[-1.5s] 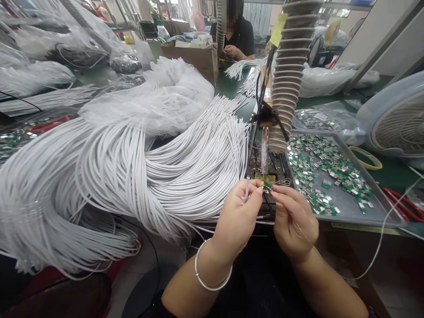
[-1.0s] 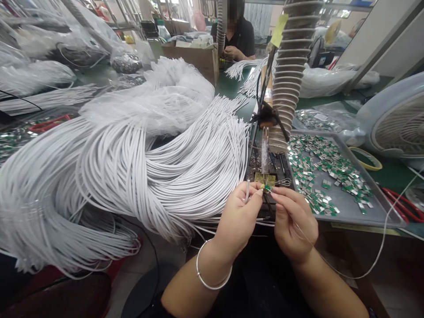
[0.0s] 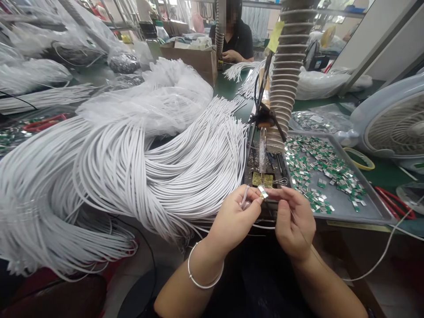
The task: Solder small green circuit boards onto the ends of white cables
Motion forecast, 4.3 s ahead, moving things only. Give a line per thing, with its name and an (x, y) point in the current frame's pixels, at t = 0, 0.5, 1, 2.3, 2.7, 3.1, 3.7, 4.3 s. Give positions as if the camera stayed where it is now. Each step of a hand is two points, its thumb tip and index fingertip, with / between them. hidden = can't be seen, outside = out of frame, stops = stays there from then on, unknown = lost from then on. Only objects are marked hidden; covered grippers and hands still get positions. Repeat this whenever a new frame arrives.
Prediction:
solder wire: (372, 268) (358, 251) (361, 257) (361, 251) (352, 245) (358, 249) (360, 252) (420, 288)
small green circuit board: (263, 192) (260, 183) (260, 180) (260, 186) (260, 182) (260, 180) (260, 187) (269, 199)
white cable: (262, 227) (261, 223) (261, 222) (262, 224) (261, 224) (261, 231) (258, 231) (255, 213)
left hand: (264, 199)/(261, 205) (261, 189)/(258, 195) (261, 186)/(258, 191) (258, 193)/(258, 198) (258, 188)/(258, 194) (259, 187)/(257, 194) (257, 193)/(256, 201) (242, 209)/(246, 210)
right hand: (280, 203)/(279, 187) (275, 200)/(270, 193) (276, 197)/(268, 191) (276, 201)/(267, 194) (274, 197)/(265, 192) (273, 197)/(265, 191) (274, 203)/(265, 197) (314, 193)/(304, 185)

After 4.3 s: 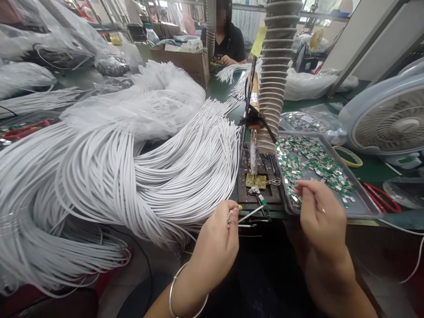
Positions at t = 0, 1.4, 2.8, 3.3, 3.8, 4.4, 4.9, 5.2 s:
solder wire: (404, 280) (302, 211) (349, 256) (357, 259) (352, 259) (345, 252) (341, 246) (345, 248)
small green circuit board: hidden hidden (258, 197) (255, 192) (255, 191) (257, 189) stops
white cable: hidden (238, 202) (251, 198) (249, 193) (248, 192) (250, 189) stops
left hand: (236, 212)/(240, 212) (246, 199)/(244, 207) (257, 199)/(254, 207) (254, 195)/(251, 202) (253, 194)/(249, 204) (256, 191)/(251, 200) (253, 189)/(250, 197) (254, 189)/(252, 196)
right hand: (305, 193)/(295, 185) (285, 197)/(281, 192) (265, 201)/(260, 198) (270, 208)/(265, 199) (266, 208)/(259, 202) (267, 204)/(259, 199) (264, 201)/(257, 194) (265, 201)/(257, 194)

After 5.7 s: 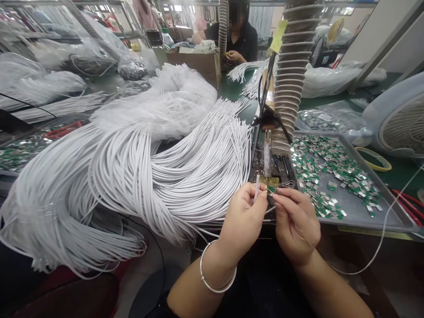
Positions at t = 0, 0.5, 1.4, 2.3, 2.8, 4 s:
solder wire: (371, 261) (372, 259) (380, 267) (383, 266) (367, 252) (380, 266)
white cable: (264, 189) (263, 187) (265, 195) (269, 204) (270, 209) (271, 209)
left hand: (266, 192)/(264, 199) (266, 191)/(264, 198) (271, 195)/(268, 201) (269, 200)/(265, 208) (267, 191)/(265, 198) (266, 199)/(265, 206)
right hand: (279, 205)/(272, 198) (277, 203)/(271, 195) (285, 203)/(276, 193) (289, 205)/(289, 191) (281, 202)/(273, 196) (283, 207)/(274, 201)

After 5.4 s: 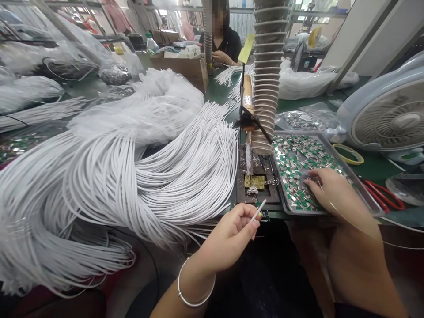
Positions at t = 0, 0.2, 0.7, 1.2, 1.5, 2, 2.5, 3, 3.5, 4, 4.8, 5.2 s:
solder wire: (378, 240) (375, 240) (380, 260) (358, 259) (357, 257) (359, 266) (360, 264) (355, 258) (354, 254) (352, 254) (345, 247) (343, 242)
small green circuit board: hidden hidden hidden (260, 209) (260, 207) (256, 201) (255, 200) (253, 198) (254, 193) (254, 192) (254, 187) (254, 186)
white cable: (258, 210) (257, 208) (256, 205) (250, 217) (248, 211) (244, 205) (242, 206) (240, 203) (241, 197) (241, 196) (241, 191) (240, 190)
left hand: (262, 220)/(259, 222) (259, 217)/(253, 223) (254, 213)/(254, 219) (258, 214)/(259, 217) (256, 210)/(259, 212) (255, 200)/(252, 205) (252, 200)/(250, 211) (249, 199)/(247, 207) (251, 193)/(249, 199) (251, 194)/(248, 199) (251, 187)/(248, 192) (252, 187)/(248, 193)
right hand: (307, 180)/(306, 176) (307, 179)/(306, 177) (294, 198)/(285, 190) (269, 210)/(256, 207) (268, 209)/(256, 205) (264, 203)/(260, 201) (261, 202)/(258, 203) (266, 207)/(259, 193) (271, 208)/(263, 200) (266, 205)/(258, 199) (264, 200)/(255, 193) (262, 199)/(255, 193)

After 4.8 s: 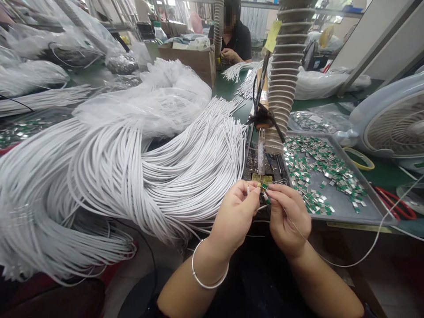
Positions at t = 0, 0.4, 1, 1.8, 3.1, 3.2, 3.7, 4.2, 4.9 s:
solder wire: (365, 256) (363, 251) (364, 251) (376, 267) (367, 258) (363, 253) (363, 250) (355, 245) (357, 245)
small green circuit board: (264, 186) (265, 185) (262, 188) (264, 197) (260, 186) (260, 186) (261, 183) (259, 181) (258, 186)
white cable: (250, 190) (249, 189) (249, 192) (257, 204) (261, 210) stops
left hand: (261, 187)/(257, 192) (262, 187)/(257, 193) (261, 189)/(256, 193) (261, 196)/(262, 202) (261, 193)/(258, 198) (262, 193)/(258, 198) (261, 191)/(258, 195) (261, 189)/(257, 192) (259, 192)/(256, 195)

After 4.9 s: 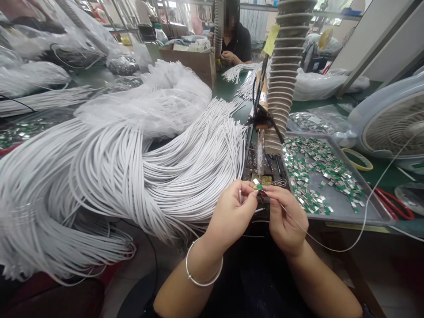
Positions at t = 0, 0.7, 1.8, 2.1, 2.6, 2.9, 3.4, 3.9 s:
solder wire: (354, 244) (357, 247) (356, 246) (356, 245) (364, 251) (402, 280) (377, 242) (388, 277)
small green circuit board: (258, 185) (259, 190) (261, 189) (261, 189) (261, 204) hidden hidden hidden
white cable: (258, 210) (257, 211) (260, 210) (259, 210) (253, 214) (249, 219) hidden hidden
left hand: (258, 192)/(255, 195) (254, 191)/(258, 196) (258, 188)/(260, 193) (257, 189)/(259, 195) (247, 203)/(253, 199) (241, 206)/(246, 199) (254, 204)/(253, 207) (256, 201)/(250, 204)
right hand: (272, 200)/(263, 196) (275, 201)/(266, 197) (271, 197)/(264, 192) (272, 200)/(264, 196) (274, 211)/(264, 207) (300, 207)/(291, 196) (296, 177)/(293, 177) (290, 189)/(284, 186)

